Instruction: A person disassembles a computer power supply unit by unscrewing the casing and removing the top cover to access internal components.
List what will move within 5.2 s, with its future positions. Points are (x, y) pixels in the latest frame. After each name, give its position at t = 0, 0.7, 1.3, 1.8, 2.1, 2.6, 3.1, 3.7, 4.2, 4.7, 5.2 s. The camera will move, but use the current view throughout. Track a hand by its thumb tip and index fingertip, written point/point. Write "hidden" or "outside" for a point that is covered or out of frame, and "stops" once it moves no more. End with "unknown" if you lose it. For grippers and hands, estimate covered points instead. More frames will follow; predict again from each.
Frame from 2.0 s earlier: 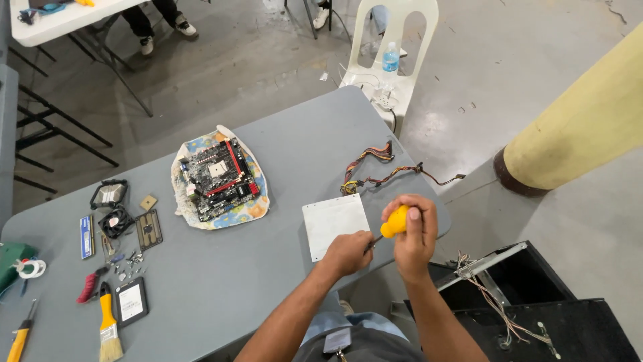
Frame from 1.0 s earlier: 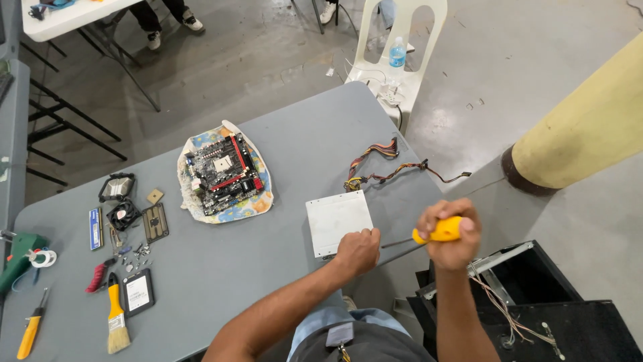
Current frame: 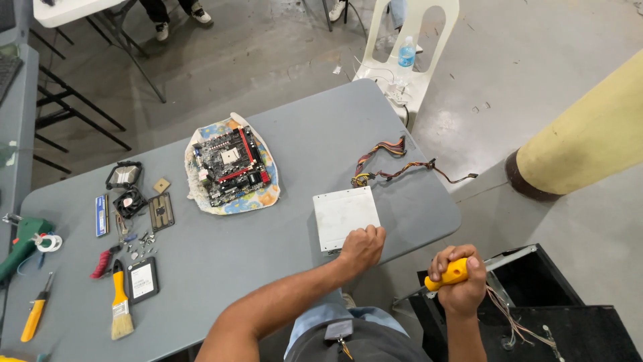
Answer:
large yellow-handled screwdriver: (438, 280) (438, 281) (434, 278) (407, 248) (371, 242) (342, 227) (357, 238) stops
left hand: (374, 238)/(374, 240) (380, 232)/(371, 238) (368, 241)/(374, 238) (370, 227)/(360, 234) (273, 222)/(273, 226) (181, 255)/(188, 245) (178, 236)/(182, 235) (170, 239)/(172, 232) (156, 237)/(158, 237) (164, 235)/(167, 231) (154, 231)/(157, 230)
right hand: (470, 261)/(451, 263) (469, 261)/(451, 265) (463, 258)/(447, 261) (433, 220)/(420, 228) (361, 218)/(365, 229) (328, 218)/(338, 231) (347, 209)/(344, 223) stops

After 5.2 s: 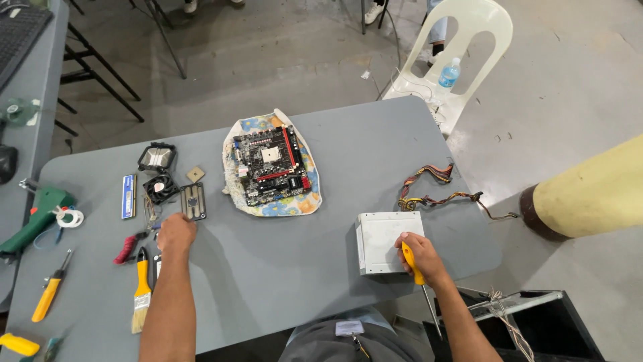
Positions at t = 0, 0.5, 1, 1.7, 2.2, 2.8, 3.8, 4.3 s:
large yellow-handled screwdriver: (416, 271) (413, 272) (372, 252) (284, 246) stops
grey metal power supply cover: (391, 242) (391, 242) (391, 242) (391, 242) (398, 233) (413, 221) (360, 154) (369, 157)
power supply unit with cables: (391, 245) (391, 245) (391, 245) (393, 246) (395, 238) (407, 230) (387, 239) (388, 237)
left hand: (187, 225)/(189, 223) (285, 255)/(285, 254) (354, 280)/(355, 266) (279, 264)/(275, 265) (379, 238)/(367, 228) (391, 230)/(370, 218) (349, 163)/(330, 172) (385, 212)/(369, 201)
right hand: (403, 235)/(395, 247) (402, 232)/(394, 245) (395, 216)/(384, 223) (413, 247)/(415, 246) (414, 226)/(412, 222) (436, 218)/(432, 214) (403, 246)/(409, 234) (403, 244)/(405, 235)

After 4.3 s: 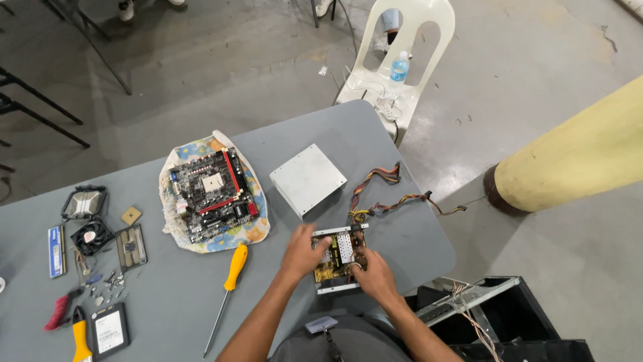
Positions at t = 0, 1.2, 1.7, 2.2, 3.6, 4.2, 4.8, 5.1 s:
power supply unit with cables: (340, 258) (343, 268) (355, 276) (353, 265) (343, 273) (350, 264) stops
left hand: (329, 238)/(315, 224) (326, 287)/(337, 279) (345, 294)/(354, 287) (334, 279)/(345, 273) (339, 287)/(349, 255) (345, 281)/(356, 248) (353, 269)/(359, 242) (351, 269)/(357, 243)
right hand: (354, 265)/(357, 253) (371, 273)/(386, 247) (387, 298)/(401, 280) (381, 285)/(382, 266) (363, 294)/(364, 286) (375, 272)/(380, 278) (372, 268)/(383, 267) (377, 272)/(387, 262)

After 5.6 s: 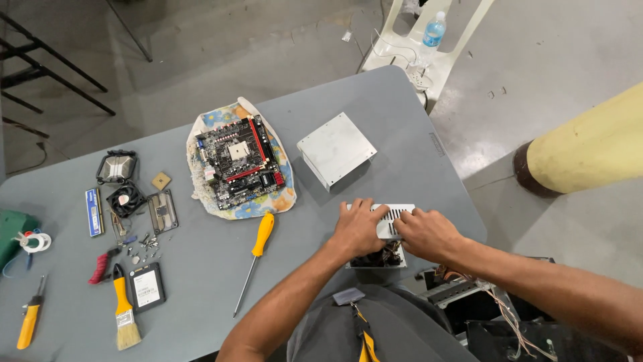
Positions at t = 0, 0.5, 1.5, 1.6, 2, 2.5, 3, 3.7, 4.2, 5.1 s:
power supply unit with cables: (379, 235) (378, 244) (378, 254) (378, 253) (378, 256) (378, 255) (383, 254) (375, 246) (376, 249) (373, 243)
left hand: (381, 241)/(385, 214) (387, 249)/(387, 219) (391, 254)/(397, 227) (391, 255)/(396, 226) (392, 254)/(398, 230) (392, 253)/(396, 228) (393, 236)/(392, 222) (408, 249)/(404, 249) (414, 235)/(406, 251) (406, 240)/(405, 239)
right hand: (407, 237)/(405, 229) (403, 248)/(407, 232) (405, 250)/(421, 246) (404, 249)/(419, 245) (402, 256)/(418, 246) (400, 252)/(416, 244) (405, 243)/(413, 235) (401, 218)/(418, 234) (407, 225)/(425, 238) (412, 228)/(415, 239)

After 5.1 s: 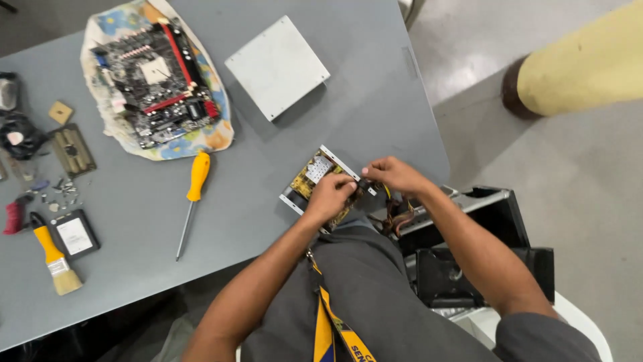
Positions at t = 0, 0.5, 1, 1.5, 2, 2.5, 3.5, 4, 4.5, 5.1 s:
left hand: (356, 184)/(357, 182) (365, 175)/(358, 189) (365, 172)/(359, 185) (365, 169)/(365, 191) (365, 169)/(363, 190) (362, 167)/(360, 190) (368, 200)/(369, 186) (369, 203)/(371, 184) (365, 206)/(367, 188) (361, 205)/(363, 190)
right hand: (365, 171)/(367, 182) (367, 182)/(367, 184) (365, 194)/(374, 185) (366, 192)/(374, 182) (367, 191)/(370, 185) (364, 192)/(371, 184) (374, 198)/(365, 184) (376, 204)/(372, 185) (367, 207)/(379, 189) (371, 206)/(373, 193)

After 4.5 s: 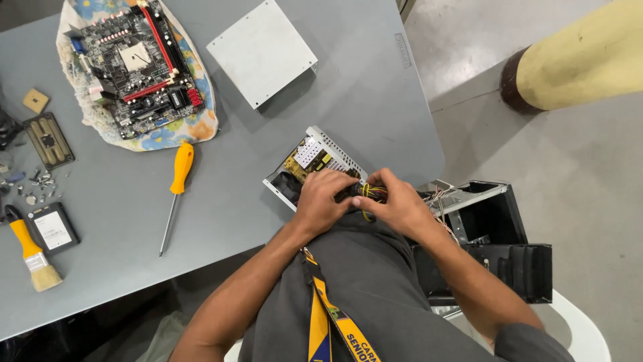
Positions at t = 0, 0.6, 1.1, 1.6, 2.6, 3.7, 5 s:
power supply unit with cables: (314, 173) (311, 172) (308, 171) (309, 172) (307, 171) (304, 172) (299, 172)
left hand: (356, 201)/(358, 182) (351, 200)/(352, 184) (350, 199)/(347, 185) (348, 196)/(348, 186) (350, 191)/(337, 179) (341, 184)/(335, 176) (341, 181)/(323, 180)
right hand: (356, 202)/(370, 183) (362, 201)/(364, 188) (363, 196)/(362, 185) (365, 195)/(363, 186) (367, 183)/(357, 175) (363, 196)/(353, 185) (354, 198)/(349, 183)

